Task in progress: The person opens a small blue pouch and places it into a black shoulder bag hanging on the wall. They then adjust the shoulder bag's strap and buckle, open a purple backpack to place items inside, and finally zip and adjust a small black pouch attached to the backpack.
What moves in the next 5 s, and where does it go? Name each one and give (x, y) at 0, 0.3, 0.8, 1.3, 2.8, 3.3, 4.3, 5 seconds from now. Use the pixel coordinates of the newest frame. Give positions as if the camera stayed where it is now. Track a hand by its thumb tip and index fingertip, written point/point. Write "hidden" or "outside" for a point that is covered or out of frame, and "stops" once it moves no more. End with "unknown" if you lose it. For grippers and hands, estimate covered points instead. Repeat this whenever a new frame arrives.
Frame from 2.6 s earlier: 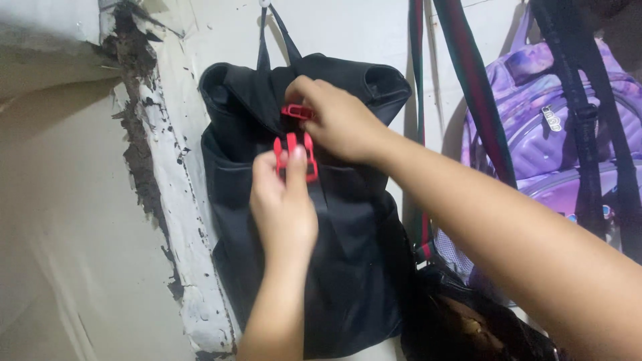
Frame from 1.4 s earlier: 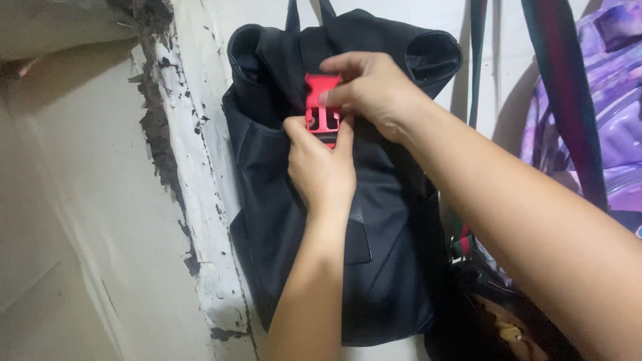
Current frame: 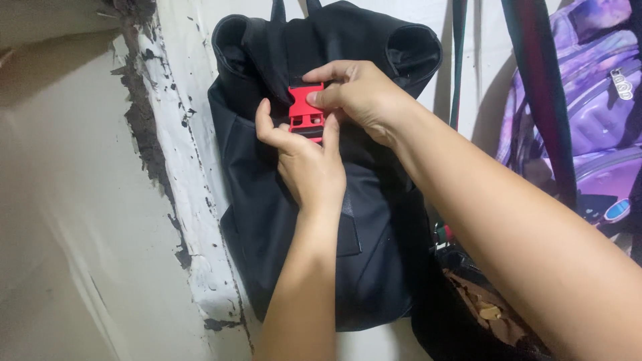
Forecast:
purple cartoon backpack: (587, 130) (587, 130) (587, 130) (587, 130) (587, 130) (587, 130) (587, 130) outside
left hand: (335, 117)/(262, 101) (332, 117)/(257, 101) (332, 115)/(248, 100) (343, 118)/(241, 109) (353, 239)/(326, 202) outside/(555, 357) outside outside
right hand: (311, 96)/(304, 79) (311, 101)/(306, 79) (312, 101)/(306, 80) (314, 106)/(308, 84) (346, 234)/(335, 196) outside/(571, 350) outside outside

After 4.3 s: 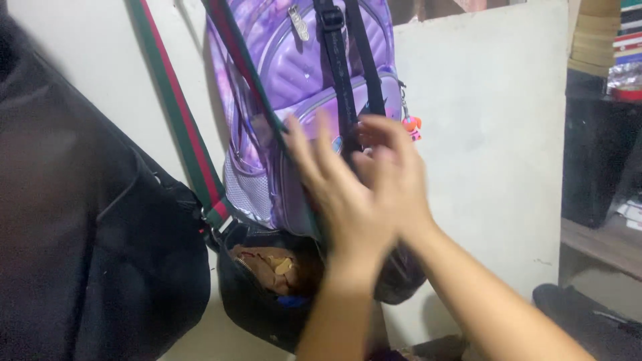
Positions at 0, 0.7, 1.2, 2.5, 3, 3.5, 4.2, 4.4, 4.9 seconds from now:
purple cartoon backpack: (311, 105) (308, 109) (303, 104) hidden hidden (311, 120) (305, 125) (306, 124) (302, 120)
small black floral sling pouch: (399, 269) (395, 233) (414, 230) (400, 232) stops
pink toy: hidden (331, 192) (331, 192) (331, 192) (331, 192) (331, 192) (318, 203) (312, 178) (309, 164)
light green packet: hidden (317, 171) (317, 171) (294, 174) (294, 178) (294, 162) (302, 179) (301, 157) (302, 161)
left hand: (388, 155)/(322, 116) (346, 215)/(346, 203) (348, 234)/(350, 225) unknown
right hand: (368, 152)/(370, 126) (390, 142)/(358, 123) (374, 174)/(366, 164) (307, 178)/(306, 157) (315, 171)/(304, 160) (311, 167)/(317, 158) (334, 223)/(309, 211) (327, 198)/(311, 185) (317, 178)/(298, 158)

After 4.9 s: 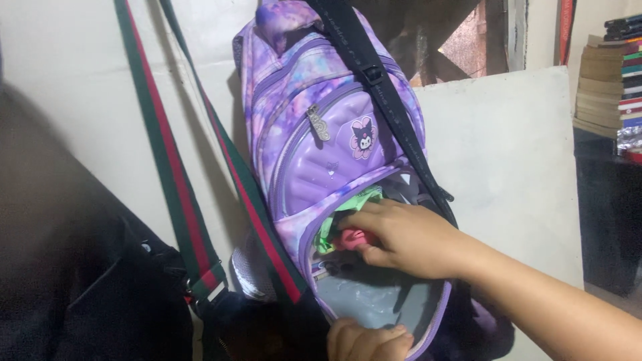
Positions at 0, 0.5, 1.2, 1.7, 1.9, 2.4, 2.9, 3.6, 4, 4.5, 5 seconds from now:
pink toy: (354, 239) (351, 242) (356, 249) (366, 254) (368, 253) (371, 255) (371, 257) (372, 257) stops
left hand: (407, 348)/(402, 336) (400, 353)/(392, 346) (396, 357)/(387, 346) (430, 350)/(402, 341) (409, 338)/(398, 330) (383, 325)/(383, 321) (384, 322)/(379, 304) (379, 315)/(346, 280) (393, 321)/(375, 304) (428, 337)/(396, 324) (428, 336)/(401, 328)
right hand: (365, 257)/(338, 227) (356, 257)/(344, 231) (356, 262)/(348, 243) (365, 267)/(365, 246) (373, 272)/(370, 250) (371, 269)/(373, 252) (374, 275)/(373, 254) (375, 275)/(372, 251) (374, 274)/(376, 253) (376, 276)/(371, 253) (373, 279)/(374, 252)

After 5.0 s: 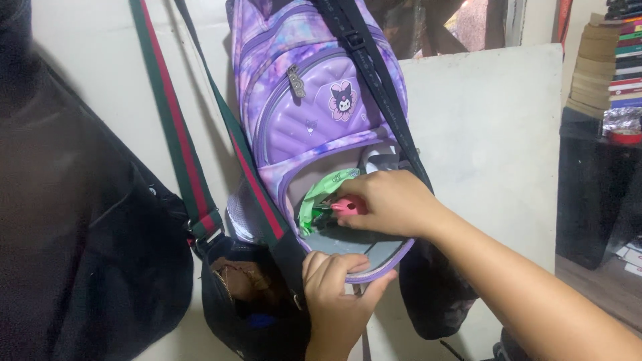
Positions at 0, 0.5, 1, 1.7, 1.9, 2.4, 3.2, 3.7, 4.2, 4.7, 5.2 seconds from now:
purple cartoon backpack: (321, 135) (319, 134) (306, 126) (315, 120) (316, 120) (319, 119) (329, 109) (331, 110) (329, 110) (335, 108) (336, 106)
pink toy: (348, 208) (346, 221) hidden hidden hidden hidden hidden hidden hidden hidden hidden
left hand: (388, 273)/(364, 264) (372, 248)/(349, 241) (309, 185)/(258, 175) (315, 195)/(274, 186) (320, 197)/(274, 185) (319, 195)/(267, 162) (318, 188)/(291, 179) (320, 205)/(265, 175) (322, 219)/(280, 167) (324, 210)/(287, 174) (320, 208)/(291, 179)
right hand: (344, 226)/(348, 205) (373, 173)/(382, 180) (401, 164)/(396, 131) (416, 145)/(420, 135) (424, 97)/(419, 115) (422, 76)/(436, 89) (256, 205)/(282, 189) (296, 85)/(297, 68) (278, 56)/(284, 50) (266, 136)/(270, 125) (273, 221)/(285, 198)

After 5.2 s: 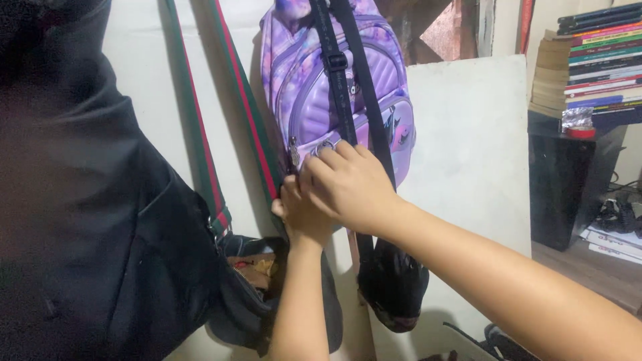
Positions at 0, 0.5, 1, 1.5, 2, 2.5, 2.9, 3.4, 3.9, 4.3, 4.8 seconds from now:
purple cartoon backpack: (336, 105) (336, 106) (335, 107) (324, 108) (324, 122) stops
small black floral sling pouch: (391, 281) (387, 262) (389, 260) (391, 262) (372, 247) stops
black and white office chair: (497, 348) (497, 348) (497, 348) (497, 348) (497, 348) (497, 348) (497, 348) (497, 348) outside outside outside
left hand: (329, 191)/(304, 166) (338, 202)/(311, 158) (342, 203)/(312, 159) (349, 202)/(307, 160) (305, 207)/(318, 197) (246, 232)/(282, 193) (247, 238)/(282, 196) (361, 230)/(391, 207) (508, 300)/(502, 266) outside/(623, 341) outside
right hand: (306, 189)/(317, 169) (352, 191)/(359, 181) (360, 202)/(367, 193) (376, 189)/(379, 193) (414, 150)/(384, 169) (442, 138)/(391, 158) (441, 147)/(386, 155) (580, 193)/(504, 201) (513, 337)/(534, 290) outside outside

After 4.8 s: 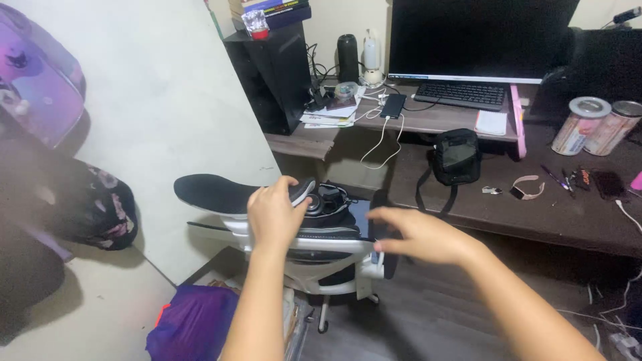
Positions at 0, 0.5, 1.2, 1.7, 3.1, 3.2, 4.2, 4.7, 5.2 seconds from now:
black shoulder bag with green and red strap: (25, 276) (25, 276) (25, 276) (25, 276) (64, 271) (48, 279) (60, 285) (73, 271) (71, 271)
black and white office chair: (301, 246) (299, 248) (296, 246) (309, 244) (270, 199) stops
left hand: (308, 200)/(295, 184) (305, 198)/(296, 185) (295, 208)/(288, 191) (305, 232)/(286, 194) (24, 219)/(33, 218) (1, 220)/(4, 219) outside outside outside
right hand: (376, 244)/(369, 209) (317, 247)/(323, 211) (318, 280)/(320, 234) (314, 274)/(311, 231) (21, 229)/outside (13, 238)/outside outside/(13, 200) (3, 164)/(18, 178) (6, 161)/(25, 175)

